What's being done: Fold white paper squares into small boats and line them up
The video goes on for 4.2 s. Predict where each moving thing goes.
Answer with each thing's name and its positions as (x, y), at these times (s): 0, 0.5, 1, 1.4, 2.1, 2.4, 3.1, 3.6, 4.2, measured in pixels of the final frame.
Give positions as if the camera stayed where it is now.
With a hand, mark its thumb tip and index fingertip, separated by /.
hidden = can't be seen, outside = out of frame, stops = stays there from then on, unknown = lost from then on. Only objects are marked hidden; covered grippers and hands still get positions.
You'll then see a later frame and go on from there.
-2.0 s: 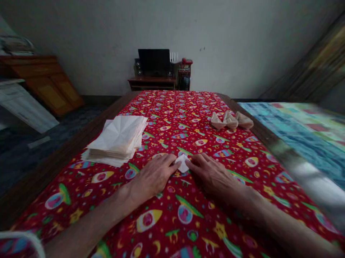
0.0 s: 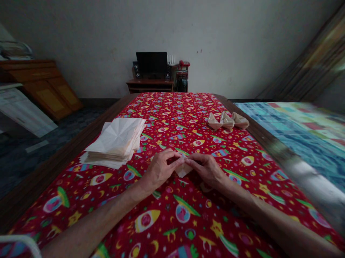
white folded paper boat: (183, 167) (183, 170) (182, 161) (182, 157) (189, 159) (188, 160) (183, 159) (182, 161) (181, 162)
left hand: (184, 160)/(183, 160) (182, 160)/(182, 165) (174, 152)/(173, 157) (167, 151)/(166, 154) (171, 166)/(189, 158) (169, 170)/(187, 160) (163, 173)/(183, 161) (159, 168)/(174, 163) (168, 160)/(171, 156)
right hand: (186, 161)/(185, 167) (187, 161)/(191, 172) (192, 155)/(196, 166) (198, 150)/(201, 160) (197, 155)/(201, 160) (198, 154)/(201, 160) (195, 178)/(182, 164) (204, 177)/(193, 166) (199, 167)/(196, 168)

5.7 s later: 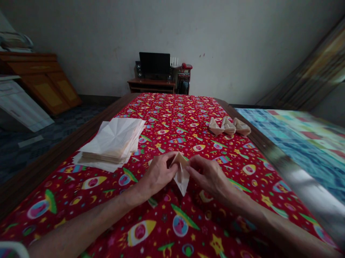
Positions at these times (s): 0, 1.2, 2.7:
white folded paper boat: (181, 173) (185, 158) (219, 115)
left hand: (176, 164)/(184, 158) (179, 152)/(182, 148) (182, 159)/(187, 155)
right hand: (187, 167)/(189, 171) (192, 156)/(189, 153) (223, 116)/(220, 118)

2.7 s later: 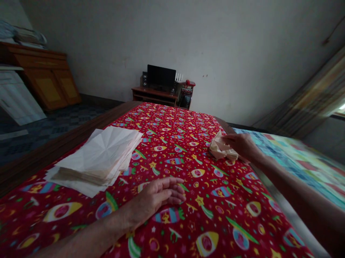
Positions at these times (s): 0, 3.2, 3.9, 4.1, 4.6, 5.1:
left hand: (179, 191)/(185, 184) (176, 198)/(185, 192) (122, 161)/(136, 160) (111, 158)/(127, 157) (101, 152)/(118, 152) (98, 172)/(104, 153)

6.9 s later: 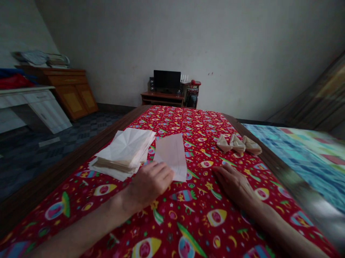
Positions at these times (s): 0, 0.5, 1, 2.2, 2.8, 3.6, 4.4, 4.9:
white creased paper sheet: (171, 156) (190, 174) (192, 179) (189, 172) (190, 170) (189, 171) (188, 170) (190, 173)
left hand: (169, 175)/(170, 177) (190, 201)/(193, 198) (170, 183)/(178, 185) (173, 171)/(172, 167) (187, 190)/(194, 179) (187, 194)/(198, 183) (185, 196)/(194, 183) (164, 193)/(174, 184)
right hand: (217, 174)/(212, 172) (207, 199)/(197, 190) (215, 194)/(203, 191) (204, 175)/(209, 184) (204, 176)/(209, 184) (204, 176)/(208, 184) (201, 214)/(196, 185) (205, 205)/(200, 188)

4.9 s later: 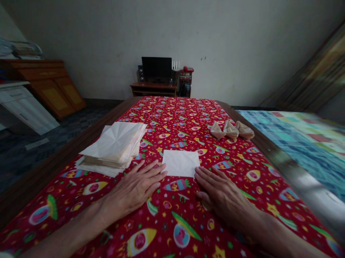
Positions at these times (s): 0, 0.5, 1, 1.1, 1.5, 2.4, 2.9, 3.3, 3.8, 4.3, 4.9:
white creased paper sheet: (181, 163) (183, 158) (178, 165) (178, 168) (181, 176) (182, 165) stops
left hand: (158, 184)/(168, 175) (171, 162)/(171, 167) (164, 168)/(175, 152) (167, 169)/(177, 159) (170, 180)/(179, 180) (170, 166)/(168, 161) (177, 175)/(186, 167) (180, 182)/(189, 172) (181, 184)/(190, 174) (169, 184)/(179, 173) (170, 181)/(177, 171)
right hand: (199, 192)/(194, 176) (179, 177)/(176, 176) (192, 164)/(185, 166) (192, 166)/(187, 167) (198, 185)/(191, 183) (194, 169)/(202, 179) (194, 167)/(201, 178) (194, 167)/(201, 178) (194, 186)/(188, 176) (197, 200)/(189, 178) (197, 184)/(188, 177)

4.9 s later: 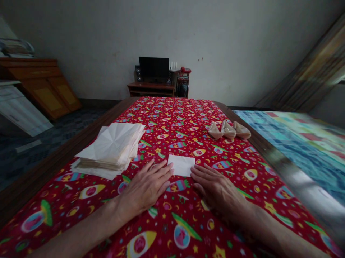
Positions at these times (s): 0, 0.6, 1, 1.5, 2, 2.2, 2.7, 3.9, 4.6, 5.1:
left hand: (169, 183)/(176, 172) (166, 176)/(175, 168) (163, 170)/(174, 154) (174, 182)/(180, 179) (174, 174)/(171, 180) (173, 173)/(169, 178) (172, 174)/(168, 179) (173, 175)/(168, 179) (178, 182)/(189, 178) (177, 193)/(187, 177)
right hand: (196, 185)/(188, 178) (192, 173)/(195, 171) (192, 166)/(194, 169) (190, 181)/(192, 186) (194, 178)/(193, 180) (197, 182)/(193, 182) (198, 194)/(187, 180) (198, 193)/(188, 180) (197, 190)/(189, 186) (197, 188)/(192, 187)

